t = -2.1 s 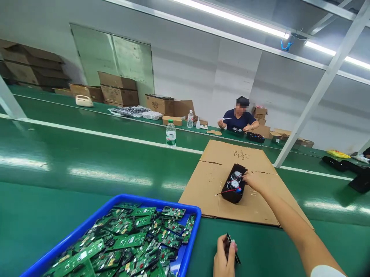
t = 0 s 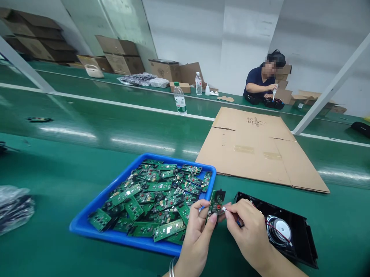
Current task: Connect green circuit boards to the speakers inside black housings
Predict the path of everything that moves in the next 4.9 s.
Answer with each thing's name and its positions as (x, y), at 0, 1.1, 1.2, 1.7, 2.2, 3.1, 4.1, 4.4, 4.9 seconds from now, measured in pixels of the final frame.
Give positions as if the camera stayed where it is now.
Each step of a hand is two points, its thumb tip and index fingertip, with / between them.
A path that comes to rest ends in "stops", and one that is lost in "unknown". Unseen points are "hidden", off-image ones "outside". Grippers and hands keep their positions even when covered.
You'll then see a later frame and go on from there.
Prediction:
black speaker housing: (274, 229) (274, 229) (274, 229) (274, 229) (274, 229) (262, 224) (270, 224) stops
green circuit board: (216, 204) (216, 214) (217, 215) (217, 213) (219, 214) (251, 243) (250, 219) (254, 221) (254, 223)
left hand: (214, 212)/(208, 199) (220, 226)/(220, 207) (220, 227)/(222, 208) (220, 227)/(221, 205) (224, 228)/(225, 207) (261, 251)/(254, 238) (255, 221)/(251, 210) (259, 225)/(258, 216) (260, 225)/(263, 219)
right hand: (229, 209)/(225, 217) (231, 217)/(223, 223) (232, 216)/(225, 224) (231, 216)/(224, 225) (232, 216)/(225, 226) (290, 239)/(295, 248) (270, 220)/(267, 220) (269, 225)/(263, 227) (267, 227)/(262, 228)

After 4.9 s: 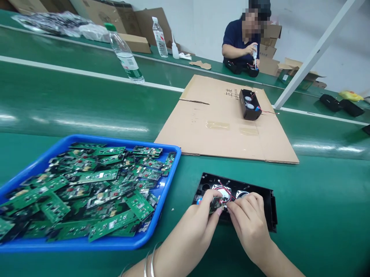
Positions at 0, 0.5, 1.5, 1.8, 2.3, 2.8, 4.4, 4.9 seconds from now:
black speaker housing: (236, 202) (236, 202) (236, 202) (236, 202) (236, 202) (236, 202) hidden outside
black speaker housing: (252, 70) (252, 70) (252, 70) (252, 70) (252, 70) (252, 70) (192, 103) (204, 115)
green circuit board: (216, 205) (224, 213) (206, 198) (220, 201) (223, 203) (229, 208) hidden hidden
left hand: (222, 207)/(227, 199) (215, 217)/(230, 217) (211, 198)/(214, 192) (223, 201)/(225, 195) (225, 204)/(231, 197) (226, 210)/(237, 205) (188, 107)/(183, 104) (193, 115)/(192, 110)
right hand: (230, 207)/(225, 208) (229, 209)/(225, 206) (241, 198)/(236, 201) (236, 208)/(226, 210) (234, 208)/(228, 213) (231, 207)/(225, 202) unknown

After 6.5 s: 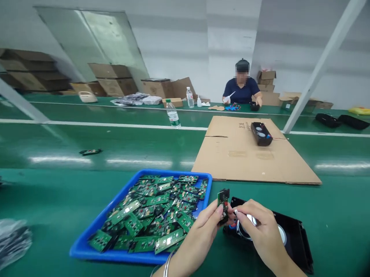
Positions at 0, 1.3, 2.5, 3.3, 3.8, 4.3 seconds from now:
green circuit board: (223, 205) (228, 218) (255, 224) (256, 226) (254, 220) (254, 227)
left hand: (225, 205)/(233, 206) (233, 233)/(233, 226) (261, 228)/(260, 217) (259, 229)/(269, 221) (260, 221)/(262, 212) (257, 227)/(261, 217)
right hand: (236, 212)/(230, 217) (246, 215)/(239, 215) (272, 227)/(266, 233) (263, 229)/(259, 223) (281, 238)/(271, 238) (269, 229)/(269, 236)

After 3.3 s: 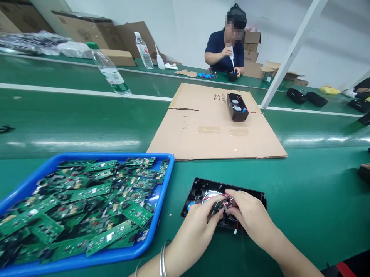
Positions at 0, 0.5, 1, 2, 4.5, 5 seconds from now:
black speaker housing: (237, 106) (237, 106) (237, 106) (237, 106) (199, 202) (209, 207)
green circuit board: (5, 129) (5, 129) (5, 129) (5, 129) (5, 129) (13, 120)
left hand: (221, 209)/(233, 199) (222, 202)/(226, 191) (219, 207)/(225, 196) (218, 205)/(228, 197) (172, 208)/(172, 204) (37, 118)/(37, 124)
right hand: (228, 205)/(224, 201) (244, 211)/(234, 214) (235, 204)/(233, 210) (228, 205)/(225, 209) unknown

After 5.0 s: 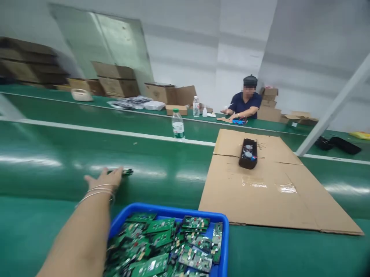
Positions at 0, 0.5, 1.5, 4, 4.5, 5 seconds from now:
green circuit board: (121, 172) (137, 204) outside hidden outside outside

